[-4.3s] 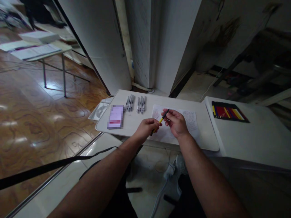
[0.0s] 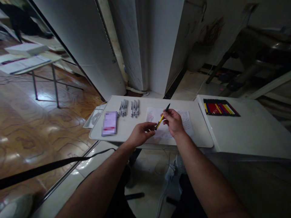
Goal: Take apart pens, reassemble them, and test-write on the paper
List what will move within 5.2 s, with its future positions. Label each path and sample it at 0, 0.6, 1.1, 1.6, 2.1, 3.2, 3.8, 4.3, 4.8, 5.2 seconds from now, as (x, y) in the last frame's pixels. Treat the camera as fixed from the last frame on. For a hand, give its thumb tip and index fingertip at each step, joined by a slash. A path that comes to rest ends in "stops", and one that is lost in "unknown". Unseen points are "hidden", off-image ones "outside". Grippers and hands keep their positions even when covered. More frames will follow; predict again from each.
yellow and black pen: (162, 118) (169, 117) (171, 118) (162, 124) (159, 126) (163, 123) (164, 113) (162, 113) stops
left hand: (155, 132)/(156, 126) (148, 133)/(150, 125) (149, 136)/(149, 128) (149, 136)/(149, 128) (149, 135)/(149, 127) (150, 136)/(149, 124) stops
right hand: (164, 113)/(164, 112) (170, 110)/(170, 106) (165, 117)/(168, 112) (162, 125)/(160, 117) (162, 127)/(159, 120) (163, 123)/(162, 116) (157, 114)/(157, 113) (154, 115)/(155, 114) stops

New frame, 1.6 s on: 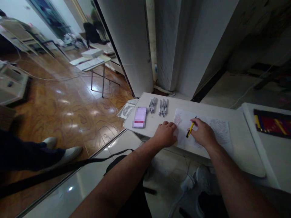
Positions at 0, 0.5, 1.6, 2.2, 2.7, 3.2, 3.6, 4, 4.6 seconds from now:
yellow and black pen: (191, 128) (187, 129) (193, 127) (197, 116) (193, 116) stops
right hand: (191, 129)/(190, 120) (191, 131)/(188, 123) (193, 127)/(192, 119) (188, 116)/(186, 115) (184, 116)/(184, 116) stops

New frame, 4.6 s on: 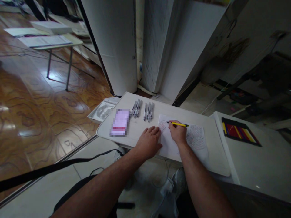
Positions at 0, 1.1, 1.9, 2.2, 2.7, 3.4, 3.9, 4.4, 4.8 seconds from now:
yellow and black pen: (178, 124) (178, 124) (178, 124) (178, 124) (178, 124) (176, 125) (176, 125) (180, 127) (174, 131)
left hand: (161, 146)/(162, 132) (161, 145)/(162, 132) (161, 145)/(162, 132) (161, 145)/(162, 132) (161, 145)/(162, 132) (161, 145)/(162, 132) (161, 145)/(162, 132) (161, 146)/(162, 132) (163, 140)/(163, 131)
right hand: (170, 123)/(169, 121) (171, 122)/(169, 121) (170, 123)/(169, 122) (171, 123)/(170, 122) (171, 122)/(170, 121) (169, 124)/(168, 124) (170, 124)/(168, 124) (173, 124)/(172, 121) (180, 127)/(176, 121)

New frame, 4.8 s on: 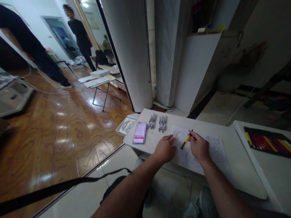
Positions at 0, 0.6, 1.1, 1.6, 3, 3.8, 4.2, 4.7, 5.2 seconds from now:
yellow and black pen: (187, 140) (197, 141) (204, 143) (201, 140) (176, 131) (187, 135) (214, 140) (284, 147) outside
left hand: (176, 148)/(176, 139) (190, 150)/(191, 147) (195, 151)/(196, 148) (193, 148)/(194, 148) (179, 134)/(177, 134) (189, 138)/(188, 139) (187, 146)/(186, 145) (186, 145)/(183, 141) (184, 146)/(181, 142)
right hand: (191, 136)/(189, 131) (202, 137)/(201, 134) (208, 139)/(206, 136) (205, 136)/(204, 133) (183, 143)/(183, 142) (193, 149)/(193, 147) (221, 156)/(220, 155) (290, 164)/(287, 162) outside

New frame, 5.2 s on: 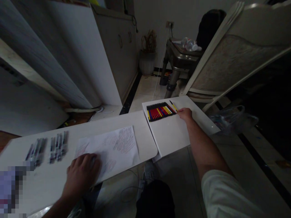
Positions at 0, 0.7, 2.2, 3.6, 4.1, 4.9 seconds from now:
left hand: (97, 162)/(96, 157) (97, 161)/(96, 157) (99, 164)/(97, 161) (50, 160)/(52, 159) (53, 162)/(50, 160) (60, 159)/(60, 156)
right hand: (177, 113)/(178, 112) (176, 112)/(176, 111) (162, 120)/(163, 118) (113, 148)/(115, 145) stops

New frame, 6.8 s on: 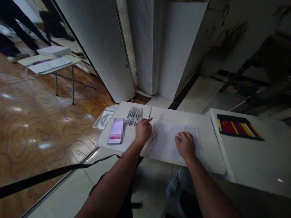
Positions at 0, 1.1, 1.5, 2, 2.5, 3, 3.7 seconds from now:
clear gray gel pen: (150, 114) (171, 135) (173, 135) (173, 131) (167, 130) (161, 138) (160, 135)
left hand: (148, 124)/(152, 118) (166, 143)/(168, 138) (168, 142)/(169, 139) (168, 141)/(168, 139) (164, 134)/(164, 134) (159, 127)/(161, 126) (160, 129)/(158, 127)
right hand: (177, 136)/(177, 134) (179, 126)/(179, 128) (179, 127)/(179, 128) (176, 127)/(176, 128) (166, 134)/(168, 134) (161, 140)/(161, 142) (161, 141)/(164, 140)

